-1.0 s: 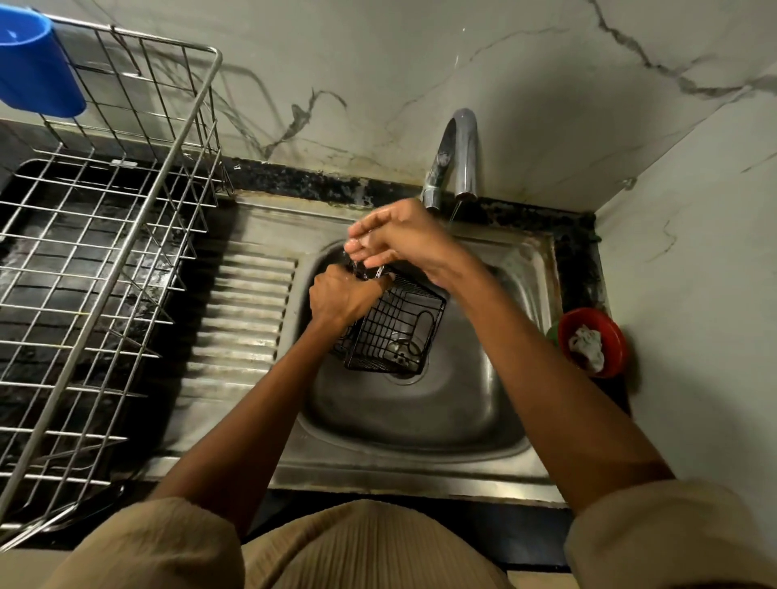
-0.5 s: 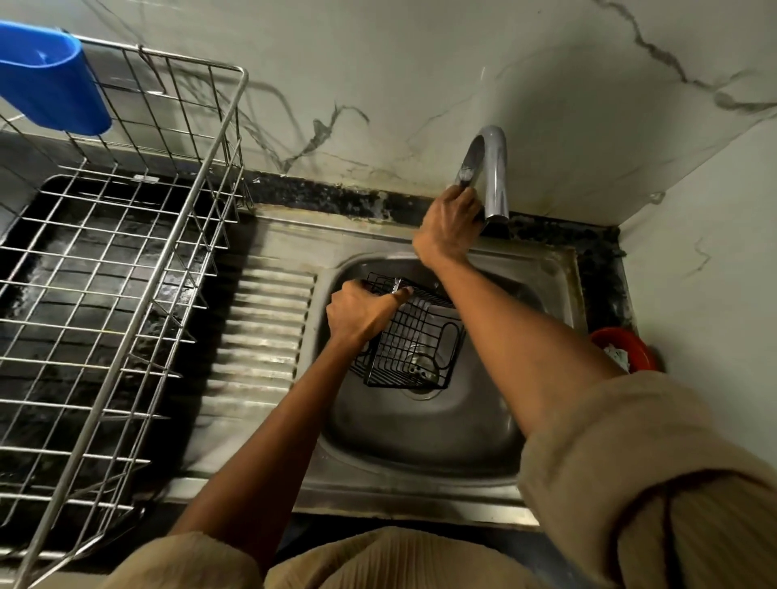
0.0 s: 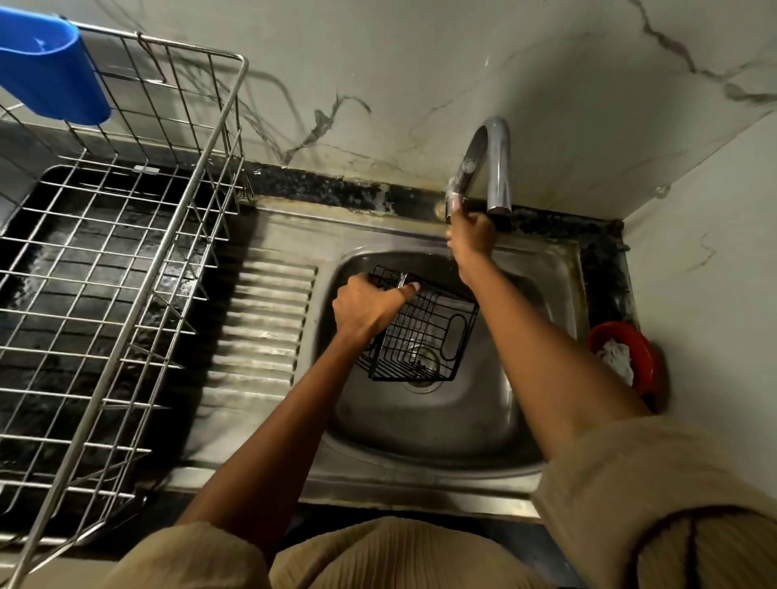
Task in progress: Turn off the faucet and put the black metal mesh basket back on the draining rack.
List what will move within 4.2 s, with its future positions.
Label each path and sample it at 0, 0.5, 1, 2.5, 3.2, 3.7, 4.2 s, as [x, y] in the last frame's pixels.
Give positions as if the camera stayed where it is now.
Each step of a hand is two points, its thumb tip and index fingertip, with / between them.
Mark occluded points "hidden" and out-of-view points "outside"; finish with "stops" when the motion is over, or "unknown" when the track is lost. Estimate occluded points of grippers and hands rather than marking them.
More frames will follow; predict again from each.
black wire mesh basket: [416, 328] [419, 340] [480, 277] [466, 387] [59, 217] outside [31, 252]
left hand: [415, 280]/[388, 290] [396, 309]/[370, 289] [391, 304]/[374, 228] [361, 371]/[394, 351] outside outside outside
right hand: [451, 204]/[451, 223] [488, 290]/[468, 310] [589, 275]/[590, 256] [547, 374]/[539, 375] [323, 227]/[332, 214] [37, 213]/[53, 232] [135, 267]/[153, 258]

